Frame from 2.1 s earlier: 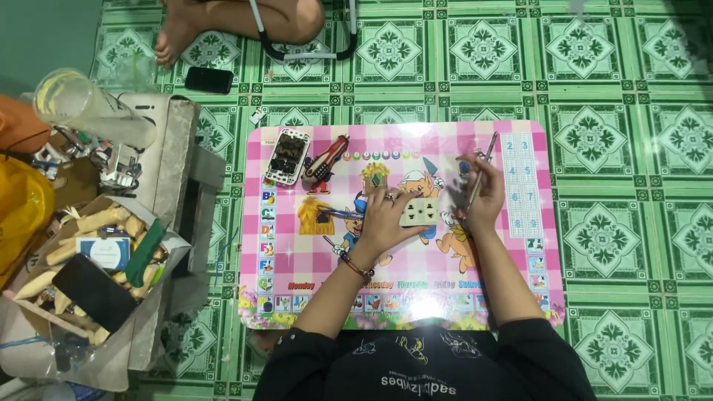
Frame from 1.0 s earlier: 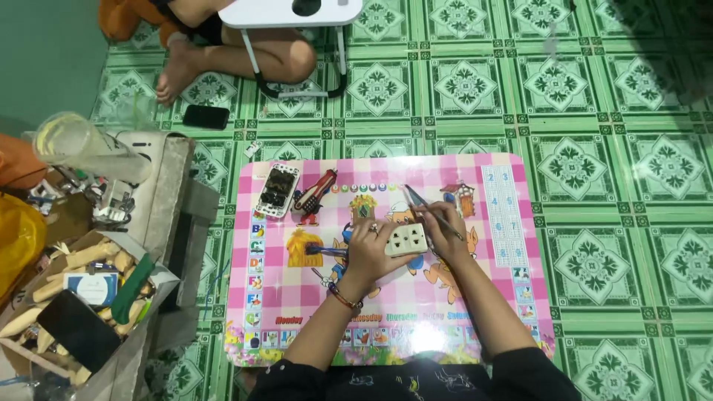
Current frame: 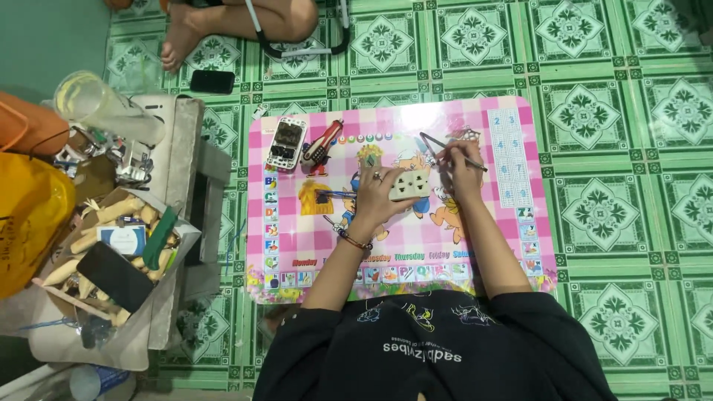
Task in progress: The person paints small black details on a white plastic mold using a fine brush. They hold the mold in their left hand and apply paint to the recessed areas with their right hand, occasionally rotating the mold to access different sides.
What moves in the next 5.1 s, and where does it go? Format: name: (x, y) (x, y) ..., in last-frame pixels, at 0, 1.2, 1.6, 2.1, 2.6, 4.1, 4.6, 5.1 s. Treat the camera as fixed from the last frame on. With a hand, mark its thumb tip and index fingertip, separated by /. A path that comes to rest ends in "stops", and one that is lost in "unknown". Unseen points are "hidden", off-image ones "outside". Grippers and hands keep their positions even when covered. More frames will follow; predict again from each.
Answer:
thin metal brush-like tool: (453, 153) (452, 154) (452, 153) (452, 154) (452, 154) (411, 165) (427, 158) (450, 167)
left hand: (419, 200)/(404, 169) (411, 200)/(405, 168) (411, 199)/(405, 167) (413, 200)/(404, 164) (419, 199)/(407, 171) (362, 162)/(365, 158) stops
right hand: (453, 148)/(448, 145) (451, 149)/(445, 149) (451, 148)/(443, 150) (451, 149)/(444, 149) (462, 145)/(452, 147) (440, 158)/(428, 160) (476, 147)/(455, 152) (494, 143)/(471, 155)

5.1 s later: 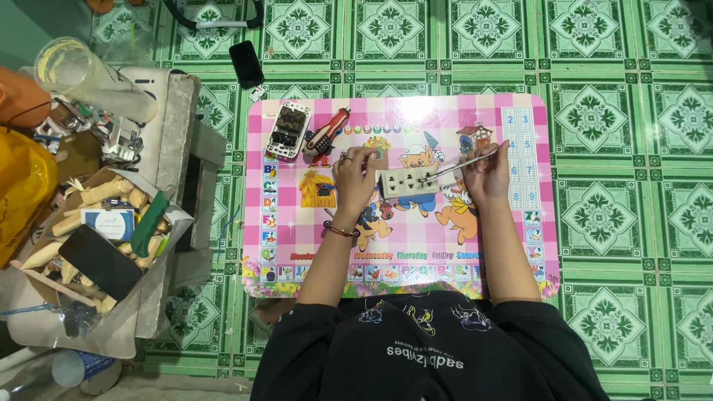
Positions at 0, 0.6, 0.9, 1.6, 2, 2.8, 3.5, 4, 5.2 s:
white plastic socket block (mold): (409, 182) (409, 182) (409, 182) (409, 182) (412, 180) (412, 173) (421, 178) (430, 178) (425, 165)
left hand: (374, 156)/(375, 153) (375, 156)/(377, 154) (376, 156)/(377, 154) (376, 158)/(378, 155) (427, 193)/(425, 175) (419, 179)/(421, 175) (433, 175)/(427, 174) (439, 184)/(439, 182) (430, 171)/(433, 166)

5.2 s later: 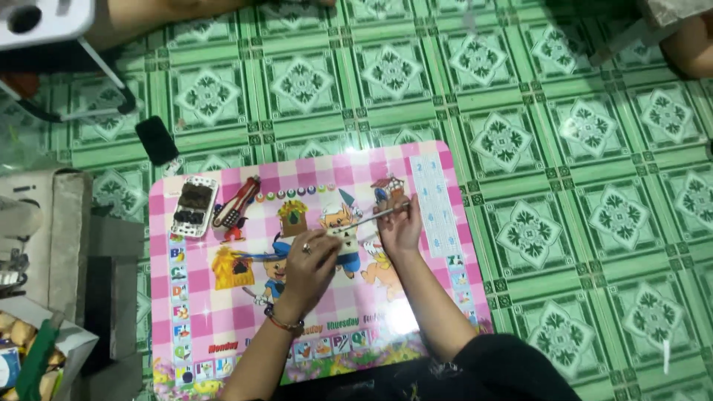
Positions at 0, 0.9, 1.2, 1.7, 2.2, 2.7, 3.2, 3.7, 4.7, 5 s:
thin metal brush-like tool: (373, 217) (367, 212) (370, 209) (372, 217) (370, 215) (357, 217) (357, 221) (357, 219) (358, 217) (363, 216)
left hand: (339, 247)/(341, 243) (333, 243)/(327, 232) (332, 242)/(323, 239) (334, 247)/(320, 237) (323, 234)/(318, 236) (309, 234)/(306, 228) (313, 235)/(309, 233) (309, 234)/(308, 227) (312, 233)/(311, 225) (316, 236)/(314, 230)
right hand: (418, 195)/(399, 209) (414, 191)/(394, 203) (414, 192)/(394, 203) (414, 193)/(395, 207) (417, 192)/(398, 204) (411, 193)/(392, 204) stops

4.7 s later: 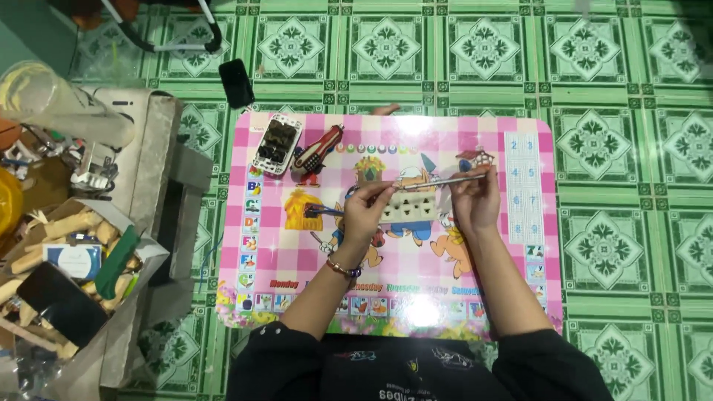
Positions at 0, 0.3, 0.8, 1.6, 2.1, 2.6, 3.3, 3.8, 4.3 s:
thin metal brush-like tool: (441, 183) (446, 182) (444, 186) (471, 184) (482, 186) (458, 191) (471, 189) (500, 180) (481, 183)
left hand: (394, 189)/(394, 181) (398, 192)/(397, 185) (403, 199)/(401, 196) (418, 215)/(409, 197) (423, 228)/(417, 197) (420, 221)/(415, 198) (413, 209)/(412, 201) (415, 213)/(418, 207) (406, 214)/(401, 176)
right hand: (497, 167)/(480, 170) (494, 166)/(477, 172) (494, 169)/(474, 175) (447, 187)/(447, 185) (460, 187)/(457, 188) (434, 193)/(433, 196) (447, 187)/(441, 192) (484, 174)/(479, 179) (462, 180)/(460, 184)

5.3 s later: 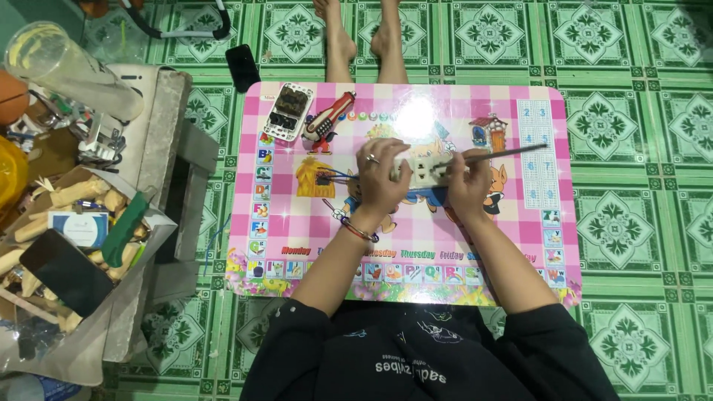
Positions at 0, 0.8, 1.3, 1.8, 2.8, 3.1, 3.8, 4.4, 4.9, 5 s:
white plastic socket block (mold): (423, 170) (420, 184) stops
thin metal brush-like tool: (491, 156) (489, 167) (497, 155) (500, 156) (506, 173) (502, 180) (495, 182) (491, 175) (497, 165) (494, 167)
left hand: (404, 159)/(410, 148) (379, 148)/(383, 136) (184, 224)/(169, 215) (233, 263)/(250, 258) (385, 201)/(404, 174) (423, 235)/(450, 197) (423, 206)/(438, 169) (424, 202)/(435, 183) (425, 203)/(429, 190) (425, 202)/(434, 183)
right hand: (458, 154)/(458, 160) (474, 146)/(469, 141) (481, 141)/(475, 137) (482, 143)/(477, 140) (480, 168)/(470, 170) (475, 176)/(463, 178) (467, 176)/(456, 183) (459, 174)/(451, 182) (480, 166)/(462, 175) (473, 170)/(457, 180)

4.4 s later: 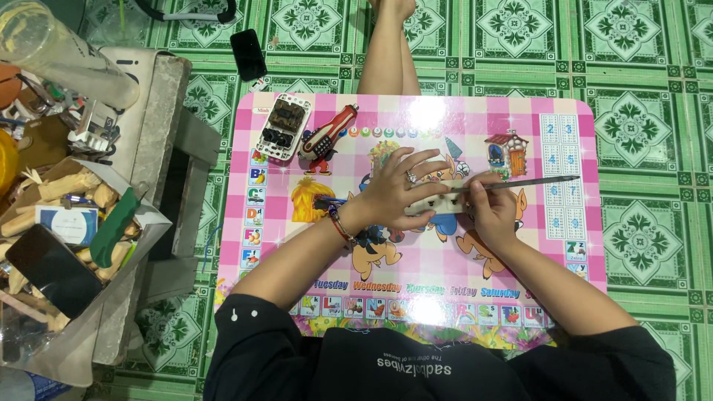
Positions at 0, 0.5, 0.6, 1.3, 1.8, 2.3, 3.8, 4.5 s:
left hand: (435, 212)/(448, 192) (435, 212)/(441, 199) (435, 211)/(447, 191) (436, 213)/(445, 192) (435, 213)/(442, 194) (435, 214)/(447, 190) (495, 154)/(492, 139) (493, 161)/(496, 148)
right hand: (476, 182)/(466, 189) (500, 175)/(479, 182) (493, 179)/(473, 188) (480, 189)/(471, 196) (477, 189)/(472, 196) (485, 190)/(473, 196) (473, 215)/(475, 217) (478, 225)/(480, 227)

